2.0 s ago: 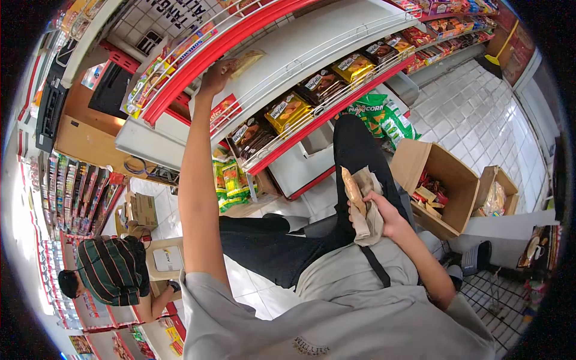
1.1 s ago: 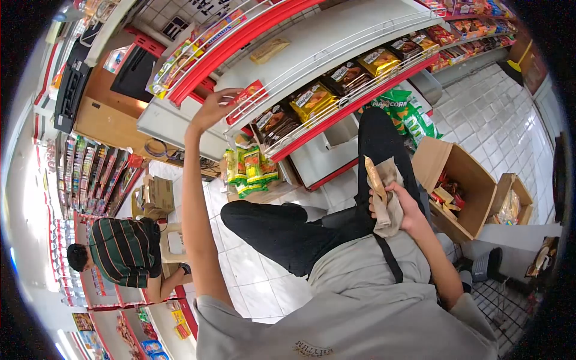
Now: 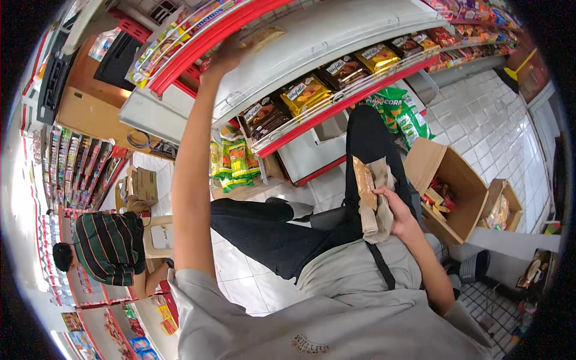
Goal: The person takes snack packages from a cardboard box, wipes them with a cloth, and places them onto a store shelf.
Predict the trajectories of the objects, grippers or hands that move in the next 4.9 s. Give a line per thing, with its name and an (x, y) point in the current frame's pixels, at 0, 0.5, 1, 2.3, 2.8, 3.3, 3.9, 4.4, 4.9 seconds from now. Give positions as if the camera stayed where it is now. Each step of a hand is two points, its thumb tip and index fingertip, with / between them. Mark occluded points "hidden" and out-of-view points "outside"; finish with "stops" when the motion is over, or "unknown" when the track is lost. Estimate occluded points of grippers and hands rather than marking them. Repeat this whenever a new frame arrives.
beige wiping cloth: (379, 207) (381, 206) (378, 206) hidden (378, 206) (359, 160) (345, 198) (361, 190) (357, 190)
cream Twister snack pack: (263, 39) (230, 47) (215, 60) (223, 49) (222, 50) (193, 74) hidden hidden hidden
brown Twister snack pack: (364, 184) (370, 180) (364, 182) hidden (364, 181) (333, 177) (222, 70) (217, 56) (219, 57)
left hand: (254, 42)/(251, 33) (223, 56)/(218, 40) (211, 60)/(202, 45) (218, 55)/(209, 39) (226, 56)/(211, 43) (343, 194)/(326, 165) (216, 94)/(197, 72) (223, 60)/(205, 42) (221, 72)/(211, 48)

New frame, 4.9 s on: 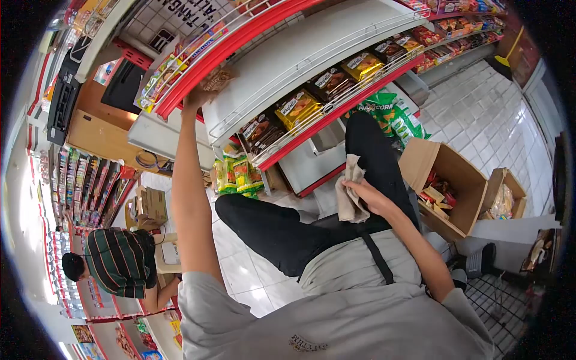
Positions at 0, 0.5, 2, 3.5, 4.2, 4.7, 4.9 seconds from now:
beige wiping cloth: (351, 193) (351, 194) (386, 169) (358, 179) (393, 195) (387, 201) (402, 218)
cream Twister snack pack: hidden hidden (439, 213) (321, 199) (344, 211) (334, 209) (339, 215)
left hand: (219, 94)/(208, 72) (216, 89)/(210, 76) (436, 213)/(431, 210) (307, 211)/(304, 183) (335, 216)/(340, 199) (331, 215)/(336, 198) (330, 215)/(343, 202)
right hand: (345, 182)/(346, 177) (343, 184)/(343, 179) (397, 191)/(388, 193) (374, 176)/(361, 155) (400, 183)/(408, 192) (425, 165)/(401, 163) (446, 182)/(407, 158)

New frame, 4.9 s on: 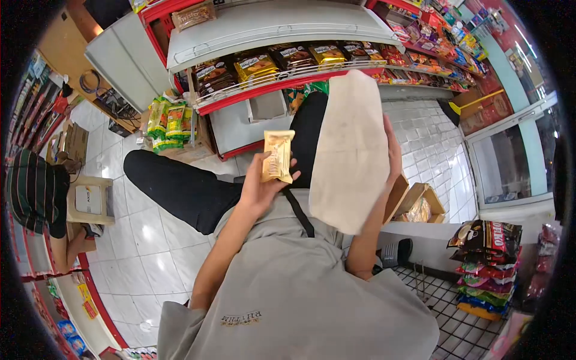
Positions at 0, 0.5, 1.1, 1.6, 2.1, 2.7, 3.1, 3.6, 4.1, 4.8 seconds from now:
beige wiping cloth: (349, 153) (245, 147) (288, 163) (287, 166) (292, 179) (326, 156) (324, 159) (294, 185) (264, 177) (279, 174)
cream Twister snack pack: (278, 157) (263, 131) (241, 96) (247, 99) (233, 151) (247, 167) (246, 163) (227, 162) (208, 162) (206, 168)
left hand: (271, 153)/(284, 147) (246, 160)/(262, 147) (214, 135)/(250, 120) (246, 148)/(249, 116) (212, 148)/(236, 117) (277, 184)/(266, 149) (282, 168)/(260, 146) (271, 168)/(244, 142) (252, 171)/(221, 141) (234, 176)/(218, 149)
right hand: (393, 127)/(363, 104) (320, 98)/(271, 91) (361, 144)/(335, 141) (333, 148)/(311, 141) (316, 152)/(293, 146) (340, 145)/(324, 124) (361, 137)/(343, 126) (348, 200)/(330, 156) (283, 195)/(283, 178) (327, 169)/(329, 164)

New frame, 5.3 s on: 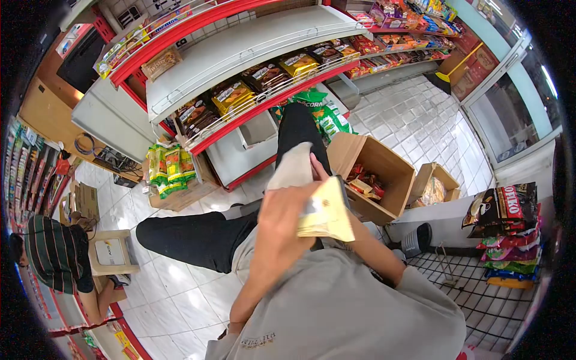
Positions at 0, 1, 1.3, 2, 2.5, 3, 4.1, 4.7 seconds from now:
beige wiping cloth: (293, 168) (269, 196) (278, 148) (283, 180) (337, 163) (264, 175) (288, 177) (297, 185)
cream Twister snack pack: (326, 212) (296, 211) (290, 211) (280, 215) (261, 196) (240, 184) (267, 206) (262, 196)
left hand: (311, 218)/(311, 188) (249, 191)/(266, 178) (280, 193)/(283, 177) (268, 191)/(271, 171) (245, 188)/(267, 176) (239, 186)/(245, 169) (266, 208)/(258, 189) (250, 198)/(249, 190)
right hand: (312, 163)/(302, 161) (287, 190)/(292, 154) (274, 183)/(281, 154) (287, 177)/(281, 170) (360, 141)/(331, 140) (253, 190)/(250, 167) (291, 189)/(299, 177) (289, 180)/(291, 180)

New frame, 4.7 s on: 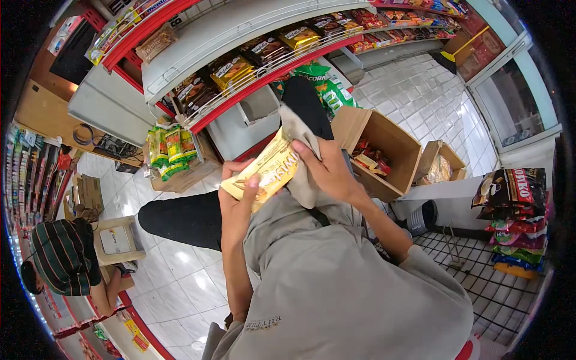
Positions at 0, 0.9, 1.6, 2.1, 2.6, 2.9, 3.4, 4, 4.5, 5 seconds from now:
beige wiping cloth: (301, 157) (307, 135) (293, 146) (303, 131) (310, 132) (305, 132) (307, 125) (292, 139) (296, 150) (287, 137)
cream Twister snack pack: (265, 169) (280, 170) (263, 156) (279, 160) (285, 168) (280, 165) (289, 165) (284, 182) (262, 118) (250, 142)
left hand: (251, 171)/(250, 164) (277, 182)/(262, 162) (275, 173)/(253, 150) (294, 181)/(261, 152) (297, 189)/(265, 155) (294, 182)/(259, 151) (299, 183)/(267, 151) (292, 183)/(268, 155) (261, 143)/(237, 125) (262, 140)/(249, 119)
right hand: (293, 151)/(295, 152) (298, 146)/(297, 134) (282, 150)/(283, 160) (290, 146)/(286, 147) (298, 137)/(294, 146) (294, 145)/(294, 154) (310, 142)/(298, 145) (293, 150)/(295, 136) (299, 114)/(283, 118) (287, 139)/(287, 131)

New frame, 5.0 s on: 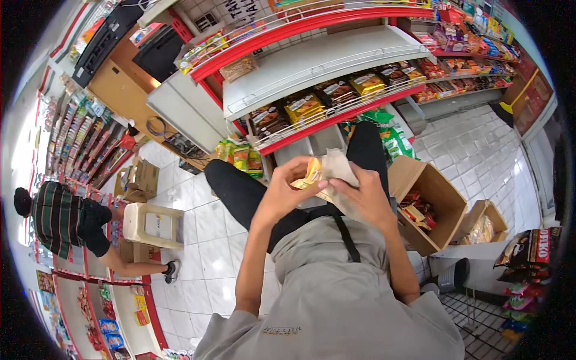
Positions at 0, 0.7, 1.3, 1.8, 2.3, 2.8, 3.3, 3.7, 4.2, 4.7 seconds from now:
beige wiping cloth: (338, 175) (424, 217) hidden hidden (432, 215) (422, 221) (409, 179) (377, 160) (374, 156) (378, 164)
cream Twister snack pack: (309, 174) (243, 69) stops
cream Twister snack pack: hidden hidden hidden (414, 223) (414, 223) (414, 223) (396, 182) (373, 173) (350, 162) (332, 158)
left hand: (318, 174)/(311, 155) (235, 70)/(227, 63) (242, 74)/(234, 60) (243, 83)/(236, 74) (402, 162)/(407, 156) (397, 191)/(402, 187) (401, 161)/(402, 158) (358, 148)/(363, 144) (336, 147)/(344, 141) (335, 155)/(335, 146)
right hand: (338, 177)/(340, 171) (414, 214)/(423, 213) (389, 260)/(398, 261) (387, 275)/(392, 271) (428, 221)/(431, 217) (424, 222)/(427, 221) (409, 159)/(410, 158) (375, 149)/(382, 140) (390, 151)/(385, 148) (405, 146)/(391, 138)

